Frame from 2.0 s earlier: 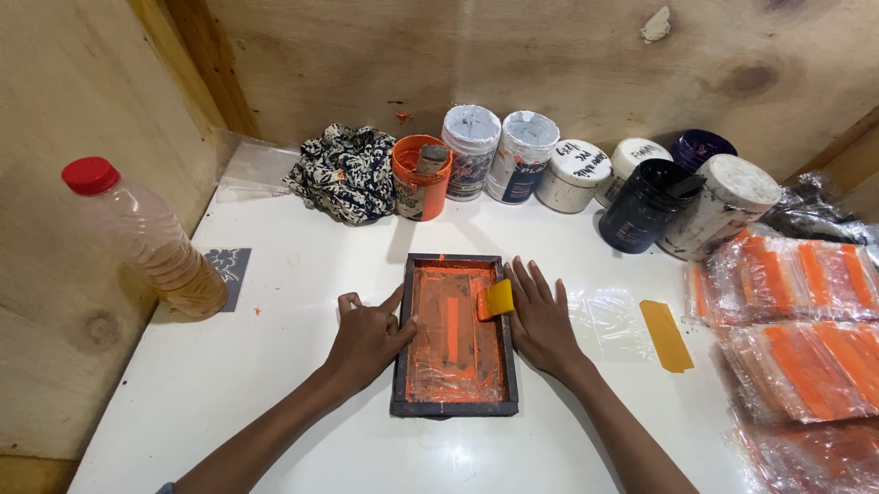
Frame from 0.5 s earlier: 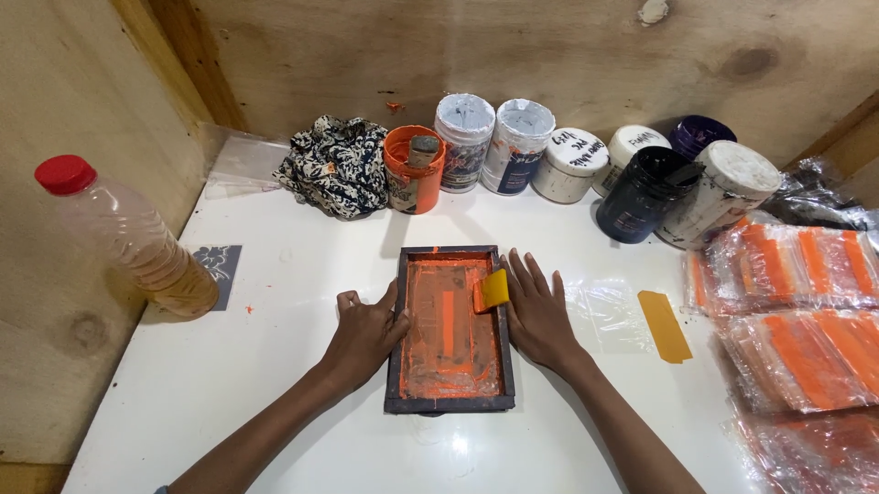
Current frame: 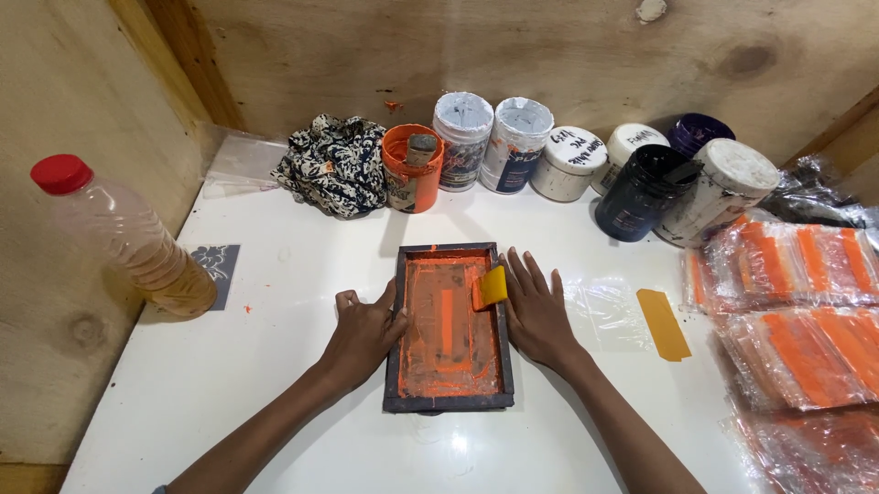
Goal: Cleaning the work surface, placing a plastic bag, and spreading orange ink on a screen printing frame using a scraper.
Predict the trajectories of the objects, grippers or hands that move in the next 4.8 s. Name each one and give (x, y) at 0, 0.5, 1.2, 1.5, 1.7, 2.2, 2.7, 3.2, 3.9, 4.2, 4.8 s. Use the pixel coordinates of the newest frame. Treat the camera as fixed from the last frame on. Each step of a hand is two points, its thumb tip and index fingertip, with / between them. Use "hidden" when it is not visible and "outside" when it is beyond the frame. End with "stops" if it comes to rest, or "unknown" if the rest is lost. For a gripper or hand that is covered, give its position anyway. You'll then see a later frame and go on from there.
black screen printing frame with orange ink: (448, 327) (449, 326) (448, 324) (447, 325) (448, 325) (441, 323) (383, 285) (354, 271) (355, 272) (414, 300) (484, 315)
left hand: (406, 313)/(398, 287) (406, 312)/(397, 286) (406, 313)/(396, 288) (406, 313)/(396, 288) (405, 312)/(396, 287) (398, 309)/(390, 283) (347, 271)/(328, 243) (305, 261)/(289, 234) (305, 261)/(290, 236) (369, 286)/(357, 252) (442, 297)/(428, 275)

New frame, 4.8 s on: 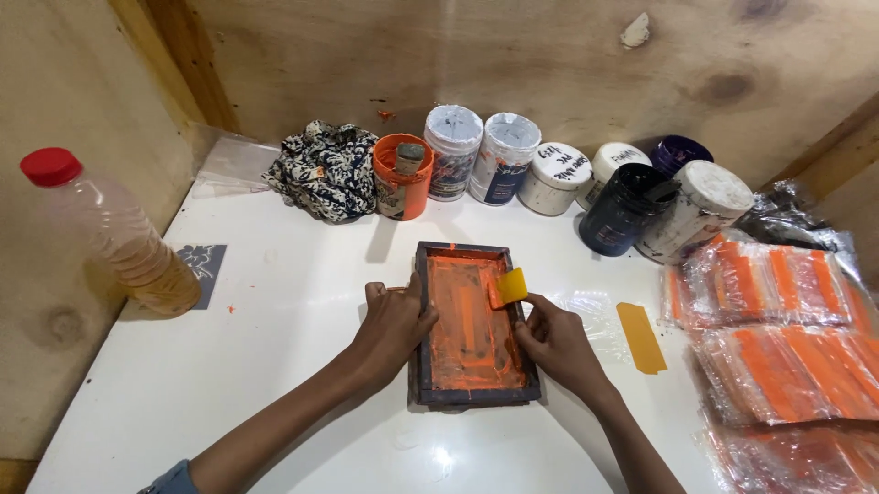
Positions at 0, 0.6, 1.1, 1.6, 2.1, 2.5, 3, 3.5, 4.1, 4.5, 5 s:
small yellow scraper: (508, 287) (508, 287) (508, 287) (508, 287) (513, 295) (512, 274) (471, 259) (472, 264) (472, 269) (469, 270) (469, 275)
left hand: (431, 303)/(418, 282) (439, 312)/(425, 287) (438, 317)/(424, 292) (428, 275)/(425, 244) (440, 299)/(443, 255) stops
right hand: (519, 327)/(518, 298) (521, 332)/(526, 305) (521, 334)/(527, 307) (532, 300)/(542, 282) (524, 292)/(527, 273) (526, 267)/(526, 257) (484, 260)/(477, 252) (479, 269)/(475, 263) (474, 274)/(471, 267) (474, 275)/(471, 270) (480, 279)/(472, 276)

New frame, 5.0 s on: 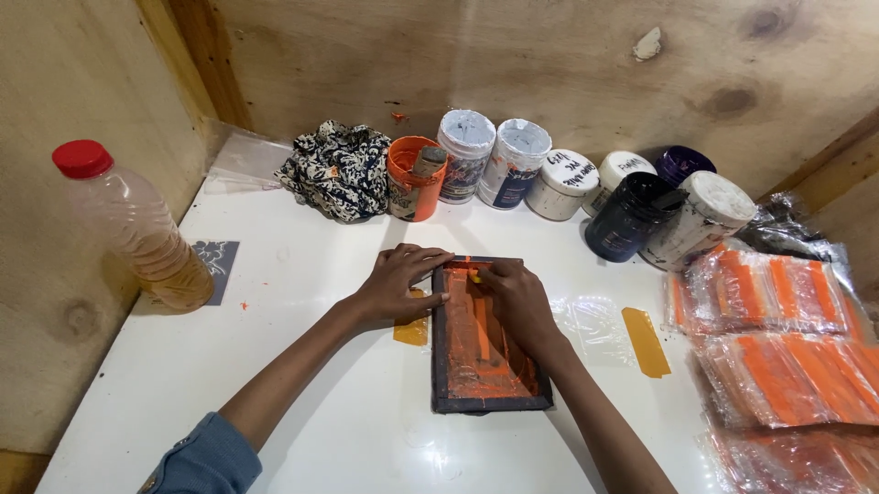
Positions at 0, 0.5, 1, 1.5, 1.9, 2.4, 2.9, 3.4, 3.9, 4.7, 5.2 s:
small yellow scraper: (477, 279) (475, 289) (474, 309) (475, 331) (475, 351) (478, 374) (495, 295) (492, 272) (487, 278) (473, 315) (476, 351)
right hand: (487, 282)/(479, 279) (484, 292)/(478, 288) (492, 311)/(477, 308) (492, 332)/(478, 329) (498, 361)/(483, 347) (500, 393)/(485, 369) (510, 294)/(498, 290) (502, 271)/(496, 266) (491, 277)/(491, 276) (488, 317)/(479, 314) (498, 356)/(482, 346)

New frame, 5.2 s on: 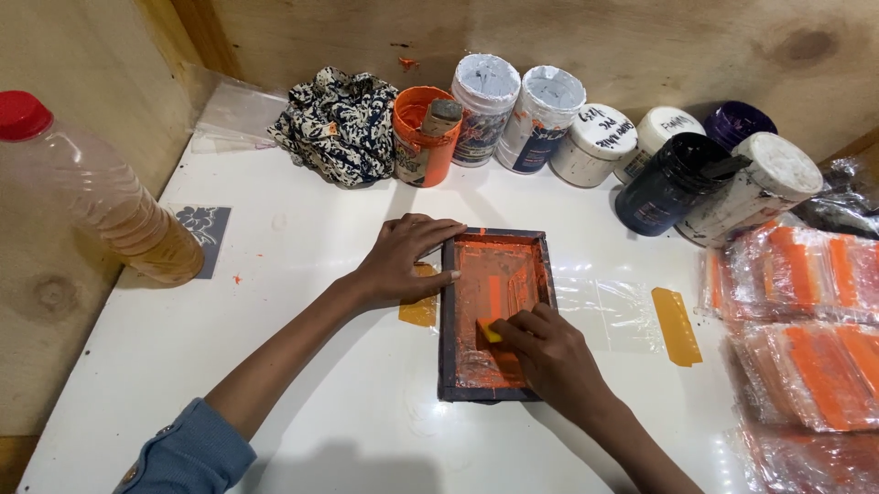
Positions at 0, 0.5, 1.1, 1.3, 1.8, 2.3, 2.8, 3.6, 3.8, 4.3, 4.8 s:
black screen printing frame with orange ink: (500, 313) (499, 312) (499, 311) (499, 311) (499, 310) (500, 309) (500, 310) (532, 290) (560, 270) (529, 291) (517, 302)
small yellow scraper: (489, 332) (501, 354) (540, 271) (543, 272) (542, 273) (543, 276) (542, 276) (564, 262) (597, 247) (571, 261) (558, 269)
clear plastic bag: (596, 306) (596, 306) (596, 306) (596, 306) (596, 306) (596, 306) (596, 306) (470, 311) (493, 311) (454, 303) (447, 301)
left hand: (458, 274)/(465, 227) (458, 276)/(462, 226) (432, 280)/(433, 263) (434, 280)/(434, 268) (433, 281)/(427, 278) (434, 286)/(427, 282) (437, 287)/(429, 282) (437, 285)/(428, 286) (430, 286)/(421, 285) (425, 278)/(413, 275) (426, 279)/(409, 276)
right hand: (512, 338)/(495, 327) (527, 365)/(499, 351) (547, 267)/(552, 253) (542, 268)/(552, 252) (547, 295)/(542, 252) (546, 300)/(536, 260) (547, 301)/(540, 259) (570, 288)/(564, 246) (598, 274)/(598, 234) (576, 285)/(571, 247) (562, 292)/(555, 252)

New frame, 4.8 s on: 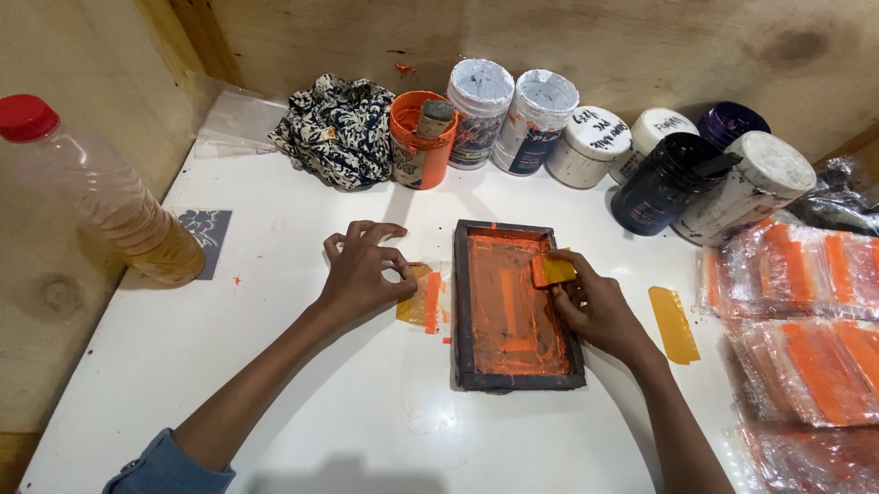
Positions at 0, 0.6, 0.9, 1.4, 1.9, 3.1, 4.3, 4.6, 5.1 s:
small yellow scraper: (554, 270) (554, 273) (554, 275) (555, 275) (555, 271) (538, 250) (527, 259) (525, 269) (520, 278)
clear plastic bag: (441, 299) (441, 299) (441, 299) (442, 300) (624, 314) stops
left hand: (423, 281)/(406, 278) (421, 282)/(406, 268) (421, 281)/(408, 267) (419, 282)/(409, 264) (485, 366)/(479, 277) (477, 407)/(475, 283) stops
right hand: (558, 292)/(550, 254) (560, 295)/(551, 257) (561, 299)/(551, 260) (562, 303)/(552, 262) (563, 278)/(567, 245) (563, 255)/(556, 240) (547, 266)/(538, 260) (539, 280)/(538, 273) (527, 289)/(532, 287)

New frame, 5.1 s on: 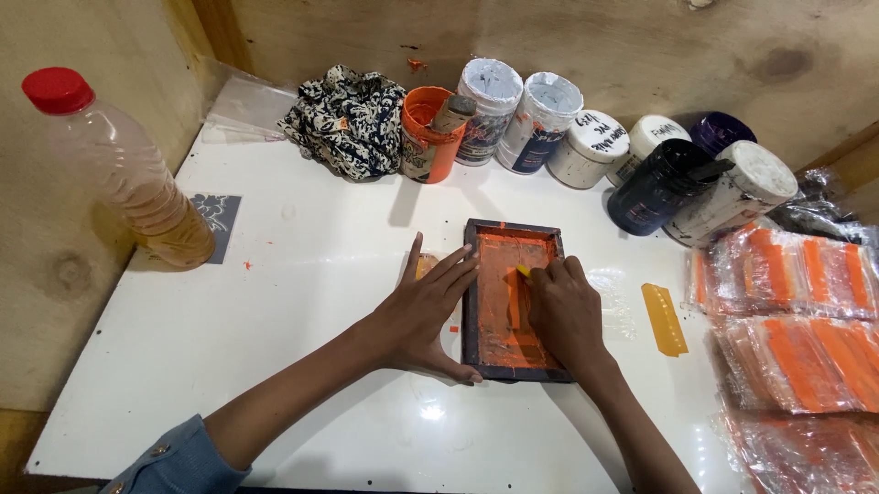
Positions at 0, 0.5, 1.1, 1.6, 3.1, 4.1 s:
small yellow scraper: (523, 272) (528, 275) (522, 237) (519, 242) (511, 284) (515, 342)
right hand: (530, 283)/(534, 281) (541, 275)/(533, 274) (534, 245)/(531, 229) (528, 251)/(529, 237) (532, 294)/(523, 276) (534, 348)/(528, 334)

